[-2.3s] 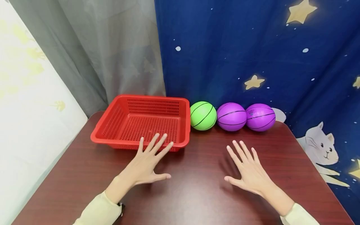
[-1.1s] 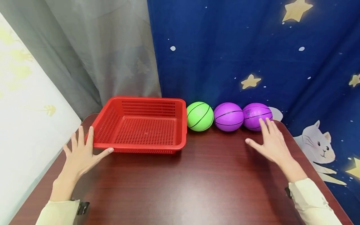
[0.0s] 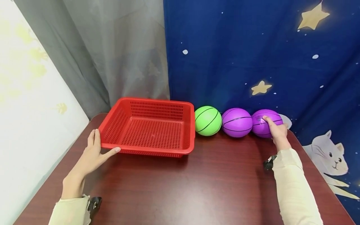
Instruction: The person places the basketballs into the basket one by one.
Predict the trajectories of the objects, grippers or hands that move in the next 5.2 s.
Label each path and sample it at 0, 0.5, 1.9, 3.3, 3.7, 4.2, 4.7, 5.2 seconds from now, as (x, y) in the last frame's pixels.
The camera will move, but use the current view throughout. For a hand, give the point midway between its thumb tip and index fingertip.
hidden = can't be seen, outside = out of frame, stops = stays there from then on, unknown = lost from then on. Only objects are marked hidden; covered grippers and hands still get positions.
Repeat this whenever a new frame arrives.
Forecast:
purple basketball: (267, 124) (278, 110) (164, 128) (165, 134) stops
purple basketball: (237, 122) (237, 122) (237, 122) (235, 122) (237, 123) (237, 123) (242, 117) (233, 105)
right hand: (273, 120) (285, 109) (164, 121) (230, 107) (241, 115) (241, 118) (246, 112) (237, 100)

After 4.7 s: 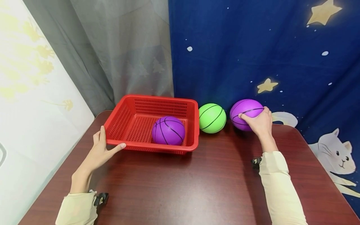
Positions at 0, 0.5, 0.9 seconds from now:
purple basketball: (247, 115) (238, 102) hidden
right hand: (251, 110) (242, 98) unknown

